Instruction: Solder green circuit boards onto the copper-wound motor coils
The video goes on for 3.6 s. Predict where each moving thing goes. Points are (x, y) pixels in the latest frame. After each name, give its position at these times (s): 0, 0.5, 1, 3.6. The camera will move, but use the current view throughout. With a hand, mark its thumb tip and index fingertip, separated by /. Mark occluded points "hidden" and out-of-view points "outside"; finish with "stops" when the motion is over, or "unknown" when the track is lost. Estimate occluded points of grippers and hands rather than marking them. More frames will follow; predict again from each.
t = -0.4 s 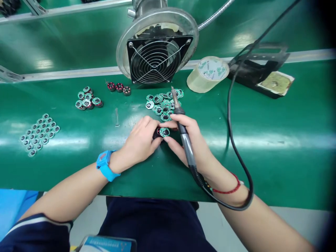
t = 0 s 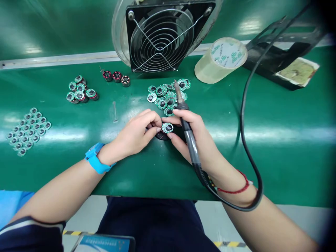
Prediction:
soldering iron: (189, 134) (188, 129) (187, 132) (200, 139)
left hand: (155, 128)/(158, 131) (162, 128)/(164, 130) (161, 126)/(162, 129) (157, 127)/(158, 130)
right hand: (169, 135)/(172, 113) (168, 131)/(173, 112) (171, 132)/(168, 116) (185, 133)/(187, 112)

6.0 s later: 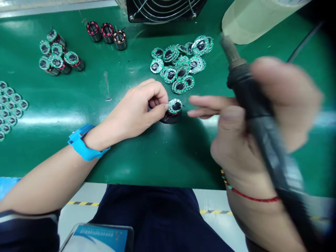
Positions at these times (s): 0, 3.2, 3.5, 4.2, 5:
soldering iron: (262, 126) hidden hidden (200, 121) (202, 134)
left hand: (162, 106)/(161, 111) (156, 106)/(159, 111) (158, 106)/(159, 111) (164, 120)/(158, 117) (163, 112)/(162, 117)

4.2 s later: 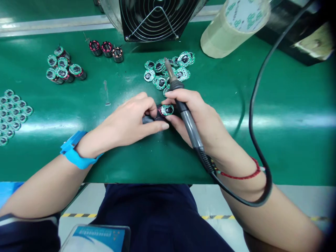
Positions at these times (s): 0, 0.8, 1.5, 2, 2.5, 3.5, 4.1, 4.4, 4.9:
soldering iron: (188, 120) (188, 130) (243, 119) (244, 117) (244, 115) (198, 124) (212, 133) (200, 128) (205, 124)
copper-wound motor coil: (162, 111) (167, 115) (162, 114) (164, 113) (164, 112) (158, 113) (171, 115) (167, 118) (119, 92)
round green circuit board: (167, 110) (167, 112) (166, 114) (168, 112) (168, 112) (172, 113) (181, 118) (173, 117) (120, 91)
left hand: (158, 122)/(153, 119) (157, 115)/(156, 118) (151, 114)/(153, 120) (152, 114)/(153, 119) (152, 113)/(153, 118) (162, 117)/(160, 113) (170, 109)/(177, 106) (166, 111)/(178, 114) (122, 89)/(124, 91)
right hand: (169, 117)/(164, 98) (170, 125)/(164, 108) (240, 121)/(221, 99) unknown

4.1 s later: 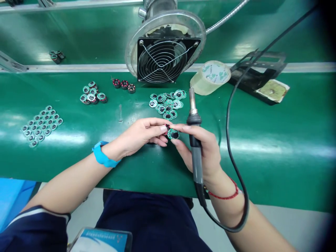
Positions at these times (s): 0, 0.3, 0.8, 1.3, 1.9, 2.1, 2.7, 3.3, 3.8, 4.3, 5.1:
soldering iron: (196, 147) (189, 143) (193, 141) (200, 141) (180, 145) (185, 143) (188, 143) (180, 142) (175, 138) (190, 137) (199, 141)
copper-wound motor coil: (168, 132) (166, 135) (133, 114) (123, 108) (112, 102) stops
round green circuit board: (174, 134) (170, 134) (135, 114) (124, 107) (111, 100) stops
copper-wound motor coil: (117, 83) (117, 83) (117, 83) (116, 85) (161, 133) (169, 133) (172, 135) (167, 135) (163, 131) stops
round green circuit board: (153, 104) (153, 104) (153, 104) (153, 104) (153, 104) (153, 104) (153, 104) (153, 104) (153, 104) (154, 103) (180, 130)
left hand: (169, 129)/(174, 127) (165, 130)/(175, 133) (134, 111)/(135, 112) (114, 87)/(116, 77) (168, 140)/(162, 135) (171, 136)/(163, 137) (161, 122)/(154, 134) (164, 133)/(157, 139) (142, 108)/(139, 114) (151, 106)/(151, 103) (175, 128)/(168, 135)
right hand: (172, 142)/(181, 127) (168, 140)/(171, 128) (171, 141)/(178, 120) (178, 139)/(184, 120) (165, 142)/(167, 126) (169, 140)/(169, 127) (168, 141)/(173, 127) (163, 139)/(166, 127) (159, 137)/(162, 122) (174, 136)/(176, 119) (176, 139)/(191, 119)

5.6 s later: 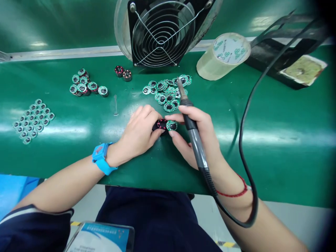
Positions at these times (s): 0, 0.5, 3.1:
soldering iron: (193, 133) (183, 131) (215, 132)
round green circuit board: (172, 125) (163, 123) (166, 123)
left hand: (159, 128)/(160, 124) (152, 123)/(155, 126) (158, 121)/(157, 125)
right hand: (170, 133)/(177, 109) (166, 132)/(166, 108) (198, 130)/(209, 105)

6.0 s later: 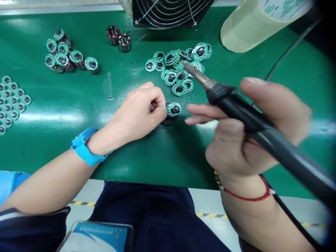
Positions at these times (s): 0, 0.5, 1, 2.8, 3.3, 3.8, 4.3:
soldering iron: (260, 130) (196, 122) (189, 121) (257, 131) (254, 130) (269, 75) (276, 135)
round green circuit board: (174, 109) (172, 111) (170, 115) stops
left hand: (157, 108)/(159, 115) (152, 108)/(155, 113) (150, 125)/(158, 120) (157, 110)/(158, 118) (157, 110)/(158, 118) (154, 111)/(157, 118) (156, 109)/(158, 118)
right hand: (219, 125)/(241, 84) (176, 119)/(171, 97) (163, 122)/(168, 101) (262, 129)/(223, 112) (234, 134)/(220, 110) (240, 80)/(288, 27) (268, 129)/(240, 118)

